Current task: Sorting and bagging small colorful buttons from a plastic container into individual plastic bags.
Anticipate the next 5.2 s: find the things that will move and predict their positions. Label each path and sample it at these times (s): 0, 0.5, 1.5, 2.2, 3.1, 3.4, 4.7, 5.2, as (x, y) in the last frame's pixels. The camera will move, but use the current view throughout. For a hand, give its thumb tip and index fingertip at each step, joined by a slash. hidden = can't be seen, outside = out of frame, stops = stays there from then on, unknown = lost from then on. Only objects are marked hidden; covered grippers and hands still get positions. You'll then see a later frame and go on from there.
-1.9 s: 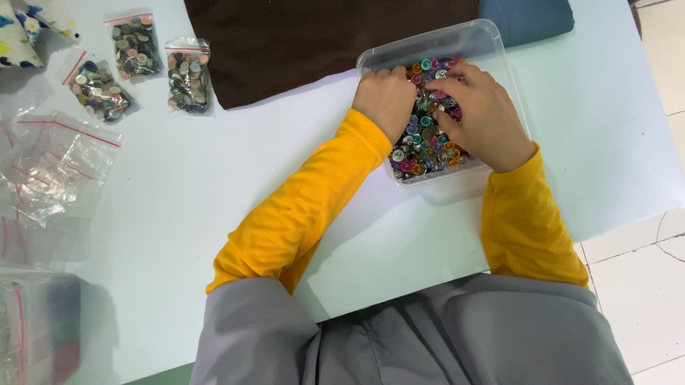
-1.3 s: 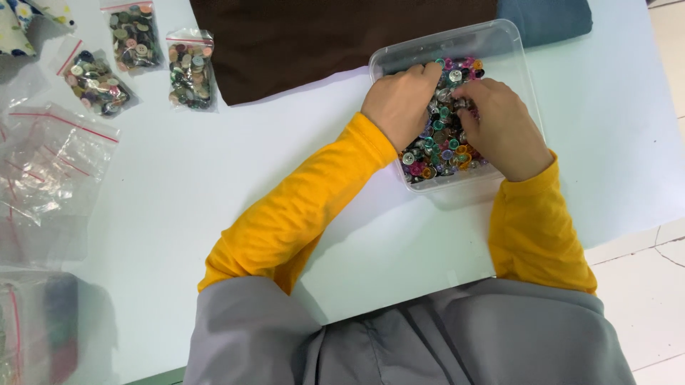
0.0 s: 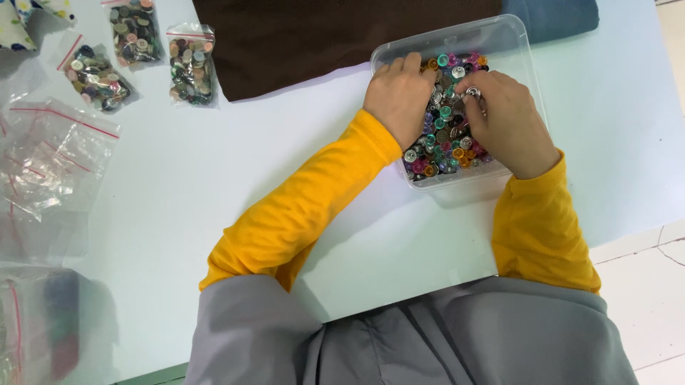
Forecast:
pale green faceted button: hidden hidden hidden hidden (290, 152) (285, 148) (281, 138) (281, 138)
pale green faceted button: hidden hidden hidden hidden (308, 163) (307, 138) (312, 129) (312, 129)
left hand: (412, 99)/(425, 83) (433, 103)/(440, 100) (463, 82)/(471, 73) (461, 84)/(470, 69) (290, 157)/(284, 152) (286, 152)/(279, 148) (419, 135)/(427, 104) (408, 110)/(414, 97)
right hand: (473, 99)/(460, 91) (472, 101)/(462, 80) (466, 88)/(478, 72) (462, 102)/(462, 94) (299, 171)/(296, 165) (292, 147)/(293, 142) (440, 135)/(431, 94) (440, 121)/(439, 104)

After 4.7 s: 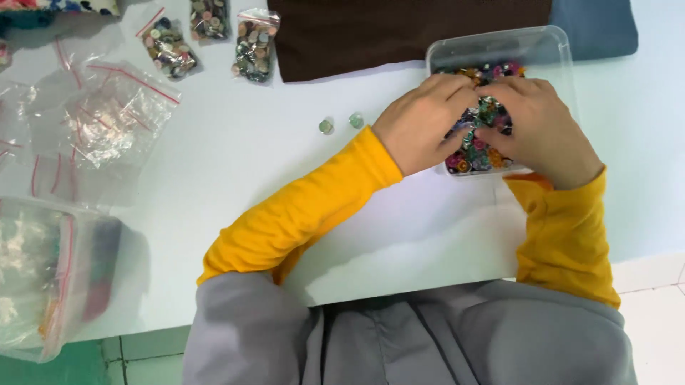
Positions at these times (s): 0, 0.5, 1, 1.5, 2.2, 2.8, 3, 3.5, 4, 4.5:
pale green faceted button: hidden hidden hidden hidden (505, 83) (357, 174) (298, 159) (284, 136) stops
left hand: (463, 128)/(476, 99) (447, 113)/(455, 101) (460, 102)/(477, 83) (483, 120)/(480, 102) (475, 106)/(484, 87) (263, 138)/(258, 126) (256, 144)/(251, 127) (260, 144)/(259, 132) (261, 141)/(259, 130) (273, 145)/(262, 123)
right hand: (481, 133)/(477, 94) (480, 122)/(481, 107) (503, 110)/(494, 104) (512, 94)/(505, 91) (498, 92)/(508, 80) (351, 181)/(347, 174) (290, 162)/(290, 159) (275, 135)/(276, 133) (329, 126)/(323, 112) (329, 129)/(327, 117)

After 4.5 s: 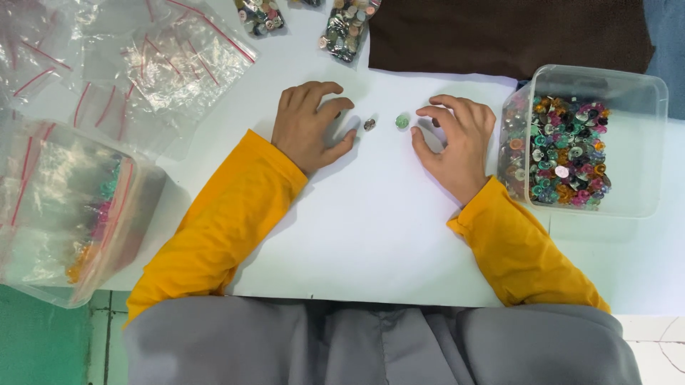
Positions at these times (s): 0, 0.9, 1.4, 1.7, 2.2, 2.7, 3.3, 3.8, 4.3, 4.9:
left hand: (352, 131)/(349, 106) (368, 120)/(368, 112) (382, 160)/(386, 151) (498, 195)/(514, 184) (538, 167)/(556, 116) (570, 118)/(572, 114) (595, 99)/(600, 104) (612, 123)/(613, 113) (596, 107)/(593, 117) (591, 126)/(608, 113)
right hand: (416, 127)/(420, 115) (403, 122)/(404, 121) (415, 176)/(416, 164) (547, 167)/(558, 150) (551, 176)/(571, 120) (605, 143)/(601, 130) (626, 142)/(628, 110) (633, 135)/(615, 128) (646, 128)/(625, 127) (633, 141)/(618, 122)

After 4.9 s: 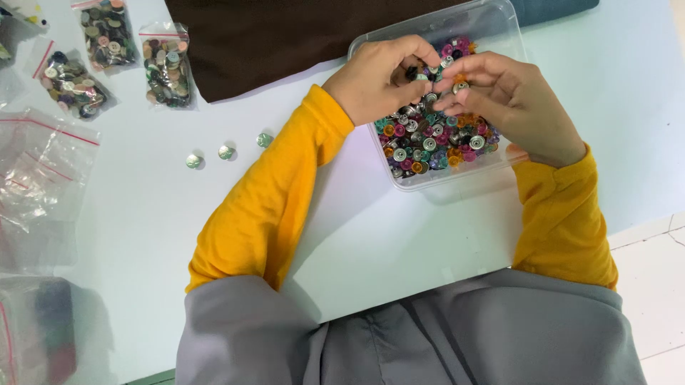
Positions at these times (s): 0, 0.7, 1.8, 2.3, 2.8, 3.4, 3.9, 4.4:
pale green faceted button: hidden hidden hidden hidden (300, 197) (284, 171) (274, 155) (273, 155)
pale green faceted button: hidden hidden hidden hidden (356, 234) (305, 142) stops
left hand: (429, 86)/(436, 68) (419, 78)/(418, 66) (423, 76)/(430, 68) (430, 79)/(438, 54) (303, 206)/(296, 199) (275, 171)/(266, 174) (268, 169)/(266, 164) (268, 170)/(262, 162)
right hand: (463, 93)/(442, 77) (429, 133)/(413, 97) (463, 80)/(461, 61) (456, 69)/(454, 64) (366, 227)/(365, 225) (293, 153)/(289, 152) stops

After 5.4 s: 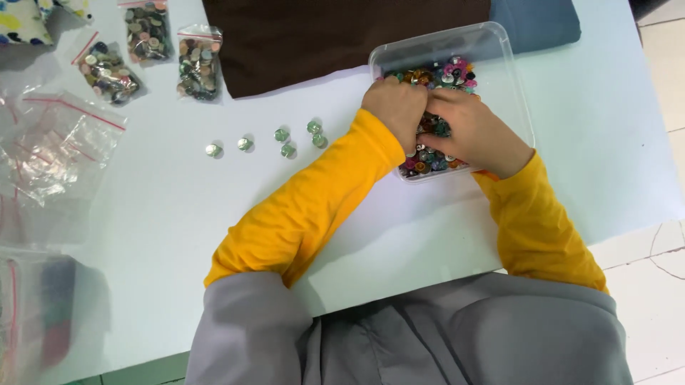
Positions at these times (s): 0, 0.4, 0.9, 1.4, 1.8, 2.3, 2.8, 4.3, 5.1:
pale green faceted button: hidden hidden hidden (433, 112) (446, 106) (395, 118) (249, 170) (253, 157) (253, 157)
left hand: (404, 135)/(410, 112) (399, 116)/(407, 102) (399, 119)/(403, 119) (416, 107)/(410, 104) (420, 103)/(430, 98) (216, 171)/(208, 156) (215, 173)/(214, 169) (429, 161)/(430, 122) (415, 111)/(427, 98)
right hand: (418, 138)/(418, 115) (435, 121)/(429, 119) (436, 132)/(433, 127) (447, 108)/(437, 106) (451, 107)/(440, 86) (379, 128)/(384, 112) (229, 181)/(231, 180) (453, 161)/(440, 102) (447, 120)/(438, 92)

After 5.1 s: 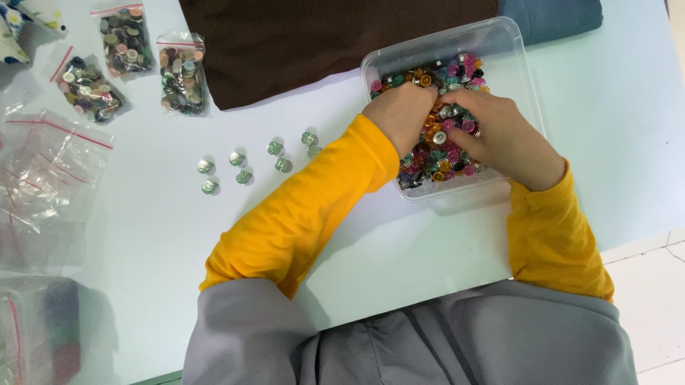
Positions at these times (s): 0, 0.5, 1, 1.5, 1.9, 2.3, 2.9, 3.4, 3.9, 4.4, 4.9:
shiny faceted button: hidden hidden hidden hidden hidden hidden (288, 189) (166, 209) (162, 186) hidden hidden
shiny faceted button: hidden hidden hidden hidden (443, 115) (451, 106) (458, 98) (270, 154) (163, 186) hidden hidden
left hand: (415, 119)/(429, 104) (419, 87)/(445, 68) (412, 114)/(431, 96) (407, 110)/(413, 114) (405, 108)/(416, 114) (434, 103)/(427, 93) (288, 193)/(296, 191) (161, 211)/(159, 205) (168, 192)/(164, 182) (102, 193)/(83, 183) (82, 196)/(79, 196)
right hand: (450, 133)/(439, 103) (468, 104)/(450, 87) (469, 95)/(454, 90) (446, 128)/(441, 111) (448, 112)/(456, 122) (457, 104)/(456, 102) (465, 102)/(448, 88) (167, 203)/(158, 207) (165, 179)/(159, 176) (101, 191)/(98, 184) (87, 205)/(76, 197)

